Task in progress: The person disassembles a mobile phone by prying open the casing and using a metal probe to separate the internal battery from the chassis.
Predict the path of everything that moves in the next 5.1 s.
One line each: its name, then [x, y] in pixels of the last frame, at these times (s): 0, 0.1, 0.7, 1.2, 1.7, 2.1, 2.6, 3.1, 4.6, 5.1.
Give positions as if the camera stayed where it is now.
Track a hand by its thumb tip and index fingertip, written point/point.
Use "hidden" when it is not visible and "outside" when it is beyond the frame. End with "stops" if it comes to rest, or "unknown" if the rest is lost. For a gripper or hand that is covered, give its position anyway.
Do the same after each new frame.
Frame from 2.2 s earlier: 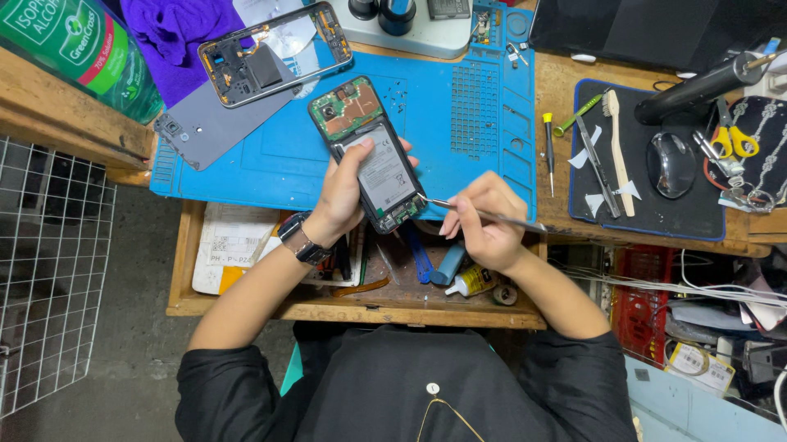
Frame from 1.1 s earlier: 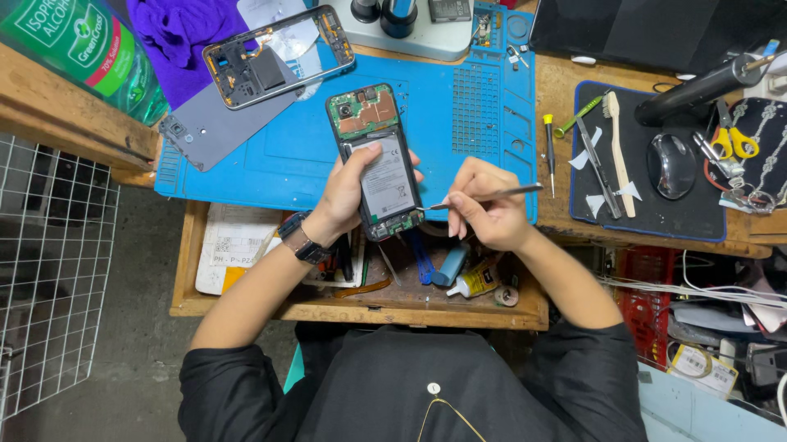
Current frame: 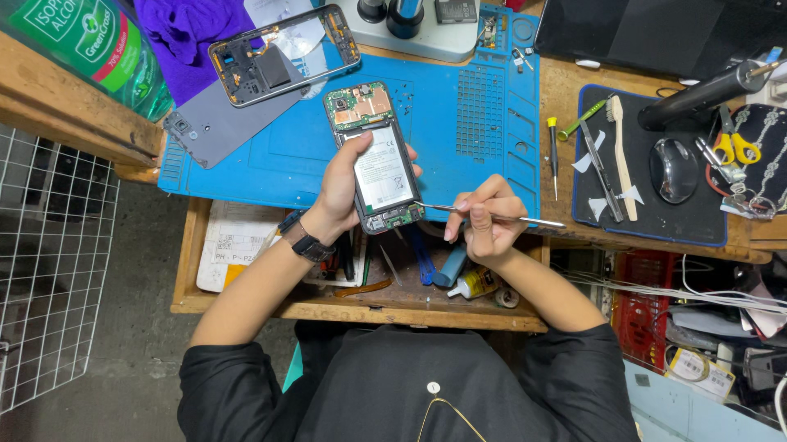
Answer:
opened phone with exposed battery: [374, 157] [375, 157] [376, 157] [365, 153] [367, 156] [380, 166] [401, 173] [432, 155] [399, 156] [400, 155]
metal tweezers: [494, 216] [494, 215] [469, 209] [479, 233] [482, 223] [583, 214] [440, 231] [472, 176] [461, 210] [449, 200]
left hand: [366, 132]/[406, 145] [366, 131]/[406, 146] [372, 137]/[409, 149] [308, 119]/[394, 133] [314, 122]/[397, 134] [333, 144]/[411, 145] [368, 174]/[421, 151] [411, 205]/[428, 119] [358, 123]/[425, 133] [361, 124]/[424, 136]
right hand: [477, 206]/[481, 206] [478, 205]/[481, 206] [440, 198]/[449, 214] [458, 224]/[463, 222] [468, 220]/[466, 218] [565, 202]/[553, 196] [408, 207]/[416, 179] [428, 208]/[461, 119] [471, 221]/[463, 203] [472, 223]/[462, 202]

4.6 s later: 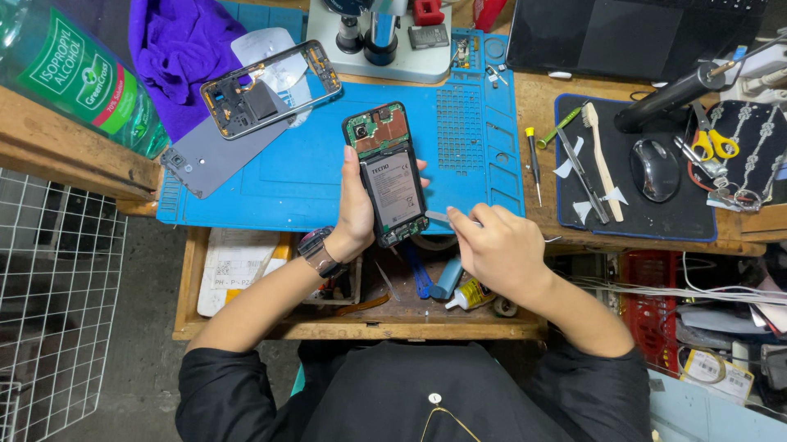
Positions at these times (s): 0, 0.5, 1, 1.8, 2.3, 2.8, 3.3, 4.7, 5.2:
opened phone with exposed battery: [386, 174] [387, 173] [386, 173] [385, 173] [384, 171] [375, 169] [388, 163] [402, 167] [399, 162]
metal tweezers: [448, 220] [434, 211] [443, 208] [436, 216] [432, 214] [426, 214] [533, 194] [540, 170] [540, 170]
left hand: [345, 147]/[410, 151] [348, 148]/[409, 154] [348, 147]/[409, 155] [343, 152]/[404, 154] [343, 150]/[403, 153] [328, 151]/[397, 150] [342, 147]/[399, 134] [426, 200]/[424, 156] [423, 195]/[395, 136]
right hand: [458, 229]/[448, 213] [460, 231]/[448, 212] [449, 212]/[448, 207] [447, 219]/[455, 219] [451, 225]/[450, 219] [440, 218]/[438, 208] [489, 195]/[492, 179] [451, 198]/[449, 183] [447, 203]/[442, 187]

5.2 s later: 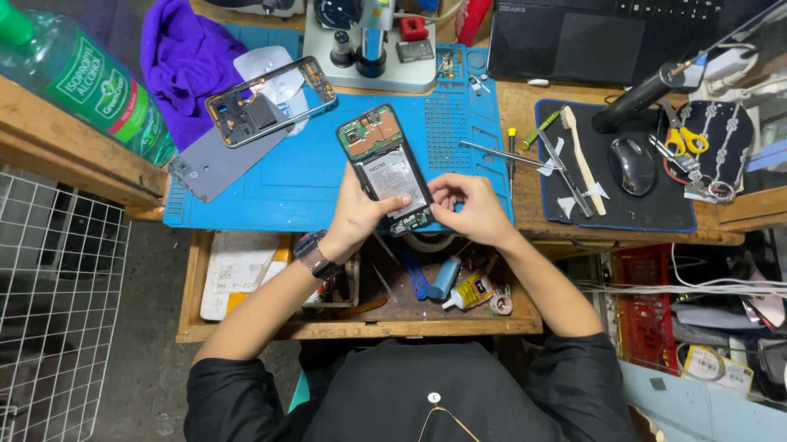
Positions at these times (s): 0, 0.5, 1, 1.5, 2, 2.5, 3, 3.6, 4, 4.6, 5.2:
opened phone with exposed battery: [385, 171] [381, 177] [376, 189] [381, 200] [387, 208] [356, 182] [353, 190] [349, 194] [350, 194] [350, 188] [355, 186]
white plastic pry card: [268, 75] [268, 75] [268, 75] [265, 70] [279, 99] [451, 160] [438, 208] [430, 207] [425, 207] [411, 204] [418, 203]
left hand: [409, 200]/[380, 147] [414, 226]/[348, 136] [401, 233]/[335, 140] [377, 231]/[360, 160] [388, 232]/[387, 175] [379, 202]/[379, 162] [380, 206]/[378, 171] [378, 211]/[375, 174] [375, 211]/[376, 176] [375, 207]/[381, 175] [377, 208]/[386, 178]
right hand: [432, 208]/[427, 193] [412, 233]/[414, 215] [293, 77]/[284, 67] [265, 61]/[260, 31] [302, 89]/[285, 78] [458, 155]/[468, 125] [424, 210]/[432, 195] [416, 209]/[424, 195] [418, 209]/[410, 199] [411, 211]/[405, 202] [420, 206]/[411, 201]

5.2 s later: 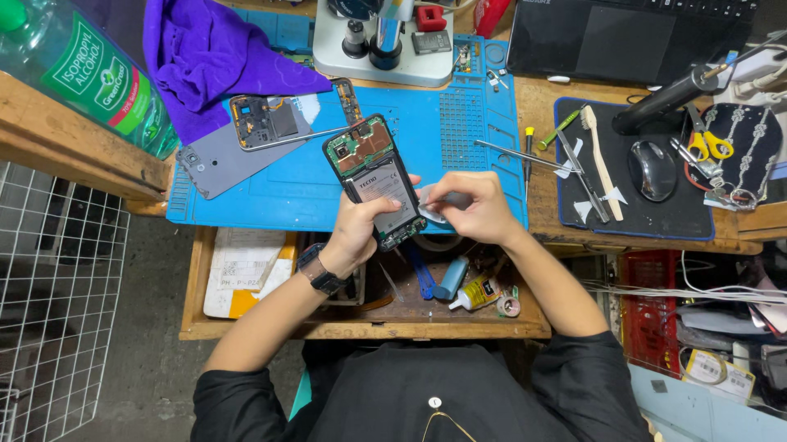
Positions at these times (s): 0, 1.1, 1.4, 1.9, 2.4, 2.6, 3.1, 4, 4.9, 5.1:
opened phone with exposed battery: [374, 182] [378, 182] [377, 182] [371, 182] [366, 182] [364, 182] [357, 193] stops
left hand: [396, 205]/[407, 174] [397, 205]/[408, 175] [396, 206]/[407, 174] [393, 201]/[402, 170] [388, 198]/[395, 167] [389, 199]/[394, 167] [390, 202]/[386, 172] [390, 205]/[367, 160] stops
right hand: [440, 204]/[431, 199] [439, 210]/[433, 208] [436, 211]/[435, 208] [431, 208]/[448, 201] [435, 209]/[452, 197] [433, 208]/[449, 195] [426, 204]/[442, 195] [428, 192]/[436, 182] stops

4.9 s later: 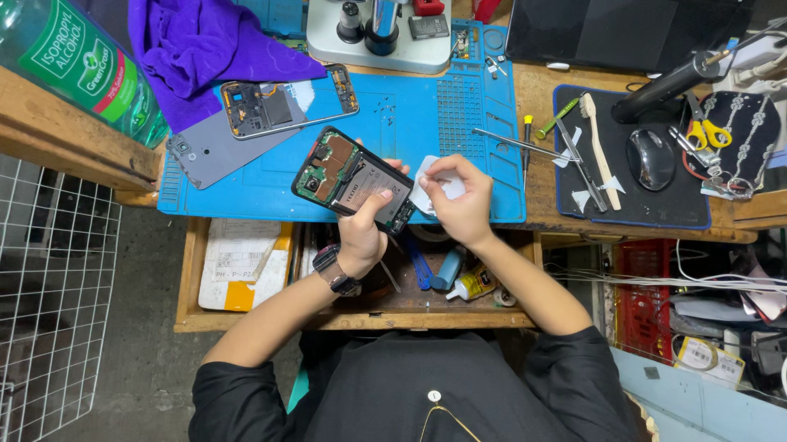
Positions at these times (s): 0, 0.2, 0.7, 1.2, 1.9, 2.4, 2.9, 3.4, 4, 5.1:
opened phone with exposed battery: [357, 182] [358, 182] [350, 177] [352, 178] [362, 178] [365, 176] [366, 174] stops
white plastic pry card: [438, 185] [440, 185] [439, 180] [437, 180] [438, 184] [448, 193] [450, 195] [448, 195] [438, 193] [442, 197]
left hand: [387, 192]/[363, 145] [388, 193]/[366, 147] [372, 185]/[374, 153] [379, 187]/[374, 153] [388, 194]/[393, 163] [391, 196]/[382, 142] [394, 197]/[400, 161] [395, 200]/[401, 161] [392, 198]/[403, 166] [397, 199]/[406, 168]
right hand: [423, 178]/[431, 172] [426, 180]/[435, 173] [431, 172]/[437, 165] [429, 173]/[432, 166] [427, 194]/[418, 174] [426, 196]/[421, 193] [430, 196]/[421, 193] [431, 196]/[421, 193] [438, 194]/[426, 190] [432, 198]/[420, 190]

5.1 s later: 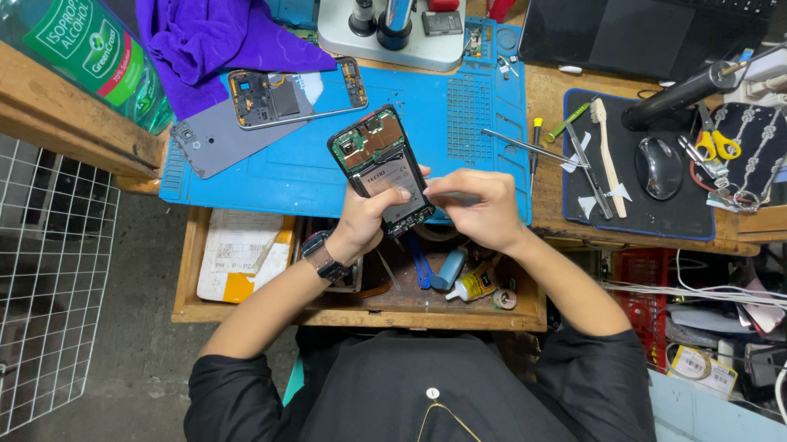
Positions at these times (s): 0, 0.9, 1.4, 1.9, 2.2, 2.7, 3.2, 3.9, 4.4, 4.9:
opened phone with exposed battery: [381, 171] [380, 170] [380, 170] [381, 166] [374, 166] [385, 192] [379, 221] [385, 232] stops
white plastic pry card: [450, 196] [449, 193] [450, 193] [457, 184] [477, 185] [462, 228] [429, 260] [441, 279] [442, 273] [444, 258]
left hand: [405, 196]/[415, 166] [405, 196]/[414, 162] [404, 196]/[414, 164] [397, 183]/[415, 159] [356, 160]/[408, 153] [414, 224]/[375, 148] [417, 260]/[352, 205] [422, 281]/[358, 227] [420, 293]/[357, 226] [421, 291]/[361, 225]
right hand: [440, 198]/[429, 189] [434, 199]/[434, 189] [431, 198]/[434, 187] [435, 192]/[442, 169] [462, 178]/[478, 154] [448, 234]/[447, 223] [418, 268]/[420, 243] [431, 289]/[426, 267] [434, 279]/[427, 261] [438, 265]/[428, 253]

